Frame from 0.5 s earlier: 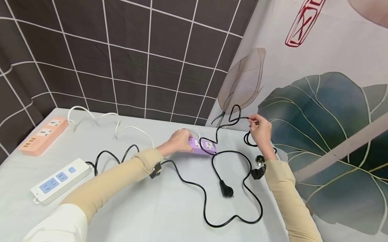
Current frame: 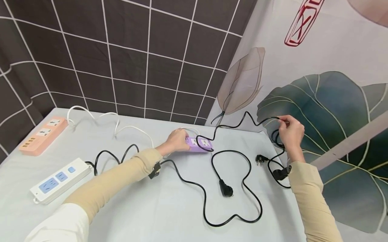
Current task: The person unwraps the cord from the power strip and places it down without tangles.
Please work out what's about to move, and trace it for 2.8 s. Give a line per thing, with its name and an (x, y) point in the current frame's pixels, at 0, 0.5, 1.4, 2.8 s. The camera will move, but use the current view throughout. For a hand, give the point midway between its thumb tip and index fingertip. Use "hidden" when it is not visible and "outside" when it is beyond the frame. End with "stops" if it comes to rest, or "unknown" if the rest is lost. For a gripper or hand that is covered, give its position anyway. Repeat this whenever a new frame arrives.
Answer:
purple power strip with black cord: (198, 145) (201, 145) (202, 149) (191, 149)
left hand: (190, 143) (194, 144) (195, 152) unknown
right hand: (284, 118) (284, 140) (268, 150) (193, 144)

